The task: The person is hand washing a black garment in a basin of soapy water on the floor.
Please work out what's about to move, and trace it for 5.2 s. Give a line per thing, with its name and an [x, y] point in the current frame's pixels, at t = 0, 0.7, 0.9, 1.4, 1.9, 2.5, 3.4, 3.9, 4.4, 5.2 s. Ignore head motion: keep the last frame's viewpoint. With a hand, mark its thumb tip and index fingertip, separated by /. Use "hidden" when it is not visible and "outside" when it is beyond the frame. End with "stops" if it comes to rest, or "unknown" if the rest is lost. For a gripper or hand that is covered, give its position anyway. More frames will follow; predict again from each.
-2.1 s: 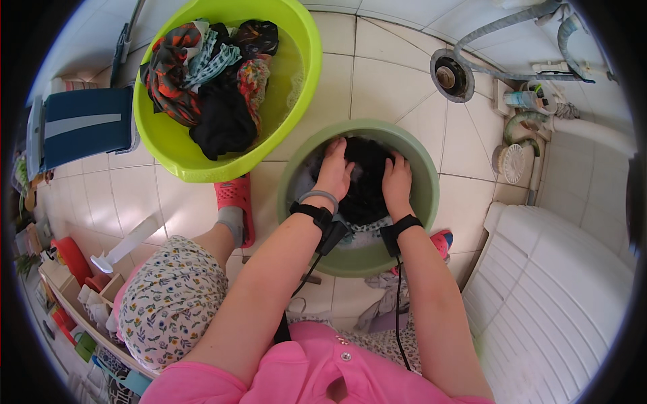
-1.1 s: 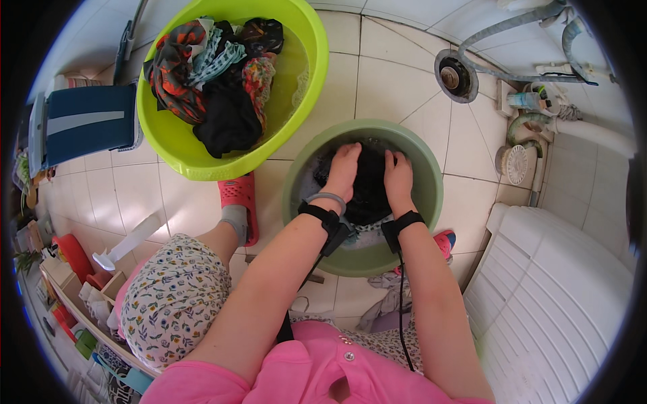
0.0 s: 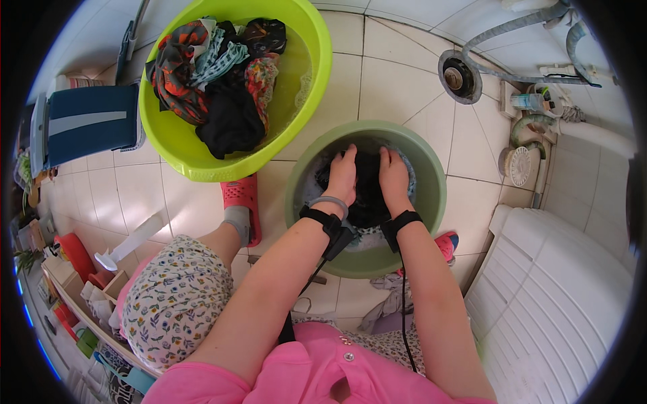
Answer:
black garment: [367, 186] [366, 184] [363, 192] [362, 186] [362, 193] [385, 186] [481, 248] [387, 190] [358, 181] [346, 184]
left hand: [352, 150]/[356, 149] [358, 151]/[368, 160] [355, 158]/[365, 160] [355, 158]/[349, 151] [360, 157]/[371, 162] [372, 139]/[381, 145] [447, 277]/[440, 240] [374, 192]/[368, 178] [355, 171]/[354, 166] [349, 154]/[354, 163]
right hand: [382, 149]/[383, 154] [352, 185]/[356, 178] [363, 162]/[367, 164] [372, 176]/[378, 156] [358, 169]/[362, 172] [391, 168]/[399, 158] [545, 236]/[543, 221] [430, 173]/[432, 166] [378, 168]/[388, 158] [350, 168]/[357, 171]

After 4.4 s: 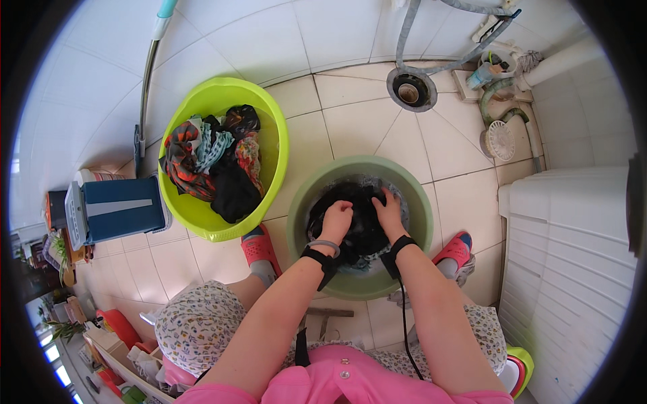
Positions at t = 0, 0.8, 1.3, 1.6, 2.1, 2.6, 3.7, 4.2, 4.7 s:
black garment: [359, 217] [341, 220] [340, 223] [358, 218] [355, 218] [355, 217] [354, 220] [353, 217] [360, 215]
left hand: [351, 207]/[350, 204] [338, 194]/[346, 200] [338, 197]/[349, 199] [341, 186]/[343, 196] [339, 193]/[344, 199] [350, 200]/[361, 200] [343, 201]/[339, 200] [339, 197]/[342, 197] [353, 196]/[360, 196]
right hand: [374, 200]/[382, 189] [338, 204]/[347, 205] [338, 201]/[341, 200] [377, 197]/[383, 196] [363, 201]/[381, 191] [359, 187]/[367, 191] [373, 209]/[377, 197] [360, 200]/[376, 184] [358, 192]/[365, 195]

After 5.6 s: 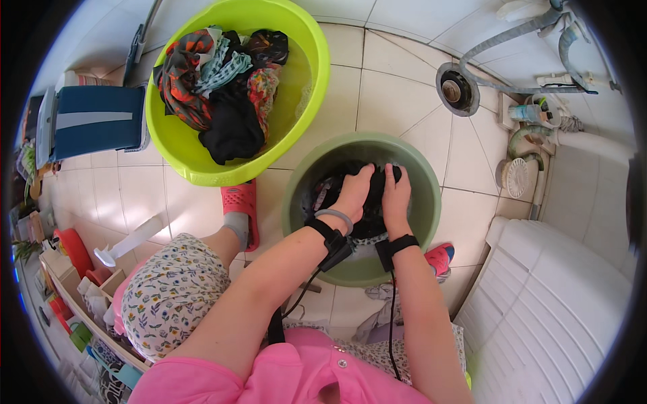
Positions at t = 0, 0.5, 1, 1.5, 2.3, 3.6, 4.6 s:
black garment: [372, 192] [360, 194] [354, 195] [366, 194] [371, 195] [366, 199] [373, 196]
left hand: [370, 163]/[374, 170] [350, 162]/[350, 162] [353, 163]/[363, 169] [367, 169]/[375, 175] [363, 156]/[364, 163] [383, 175]/[389, 185] [367, 164]/[372, 171]
right hand: [385, 167]/[389, 169] [366, 185]/[384, 165] [353, 194]/[365, 187] [372, 172]/[376, 176] [393, 191]/[406, 182] [395, 174]/[391, 181] [395, 171]/[391, 175]

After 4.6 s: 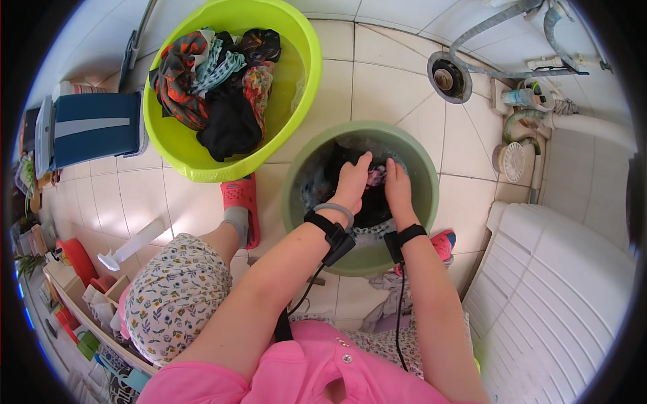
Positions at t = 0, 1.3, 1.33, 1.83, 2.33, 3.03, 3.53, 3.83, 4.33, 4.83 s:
black garment: [372, 187] [366, 187] [365, 185] [357, 186] [364, 186] [406, 170] [366, 187] [371, 190] [398, 211] [385, 205]
left hand: [365, 155]/[370, 162] [352, 148]/[356, 148] [353, 145]/[355, 144] [356, 150]/[355, 150] [355, 145]/[352, 143] [404, 154]/[404, 162] [356, 165]/[342, 161] [363, 166]/[383, 184] [371, 170]/[393, 183] [385, 196]/[390, 200]
right hand: [393, 161]/[390, 165] [380, 154]/[384, 154] [381, 155]/[387, 151] [346, 194]/[348, 189] [377, 156]/[381, 155] [383, 181]/[392, 169] [382, 186]/[393, 170] [387, 211]/[397, 186] [423, 217]/[421, 192] [403, 183]/[388, 158]

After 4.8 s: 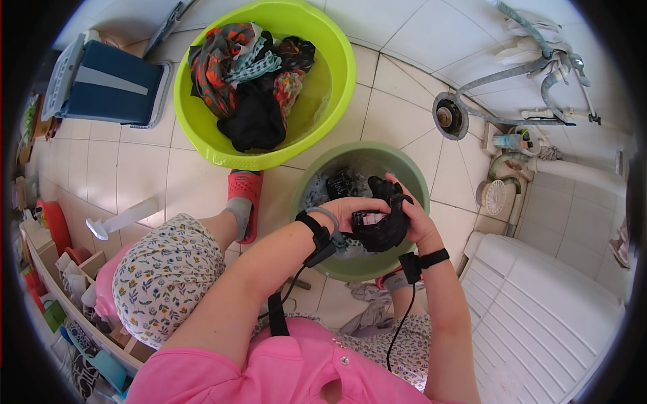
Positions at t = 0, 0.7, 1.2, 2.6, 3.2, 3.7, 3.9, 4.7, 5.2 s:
black garment: [384, 217] [365, 194] [386, 204] [386, 203] [416, 212] [387, 209] [395, 208] [438, 217] [410, 218]
left hand: [386, 208]/[390, 213] [369, 178]/[378, 188] [392, 190]/[386, 193] [397, 207]/[393, 205] [424, 227]/[422, 222] [390, 226]/[389, 202] [401, 225]/[403, 216] [463, 247]/[461, 225] [456, 298]/[470, 303]
right hand: [404, 198]/[392, 177] [382, 209]/[383, 198] [400, 181]/[401, 170] [410, 189]/[408, 181] [429, 190]/[425, 185] [390, 199]/[390, 187] [407, 217]/[412, 194] [468, 287]/[477, 284] [475, 245]/[459, 241]

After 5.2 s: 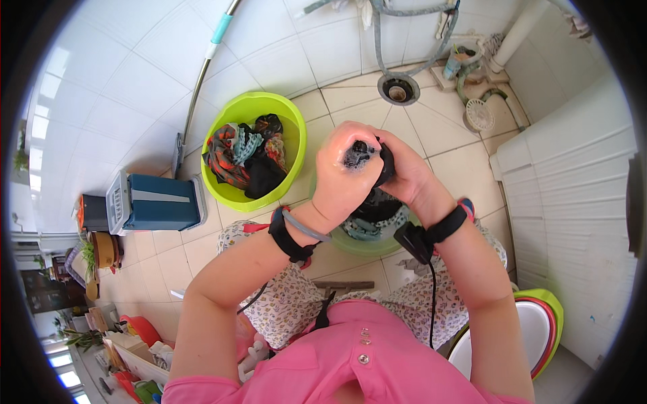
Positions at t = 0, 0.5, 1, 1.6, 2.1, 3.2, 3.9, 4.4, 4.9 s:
black garment: [372, 164] [380, 229] [377, 206] [348, 181] [243, 165] [237, 180] stops
left hand: [369, 156]/[371, 147] [381, 214]/[384, 214] [370, 193]/[375, 187] [320, 166]/[319, 158] [208, 154]/[201, 148] [340, 172]/[341, 165] [351, 153]/[354, 147] [339, 184]/[342, 172] [322, 225]/[312, 219]
right hand: [376, 126]/[362, 133] [348, 180]/[345, 185] [362, 152]/[352, 162] [351, 196]/[344, 163] [356, 177]/[351, 168] [369, 167]/[364, 160] [404, 95]/[407, 89] [448, 166]/[446, 162] [421, 206]/[424, 204]

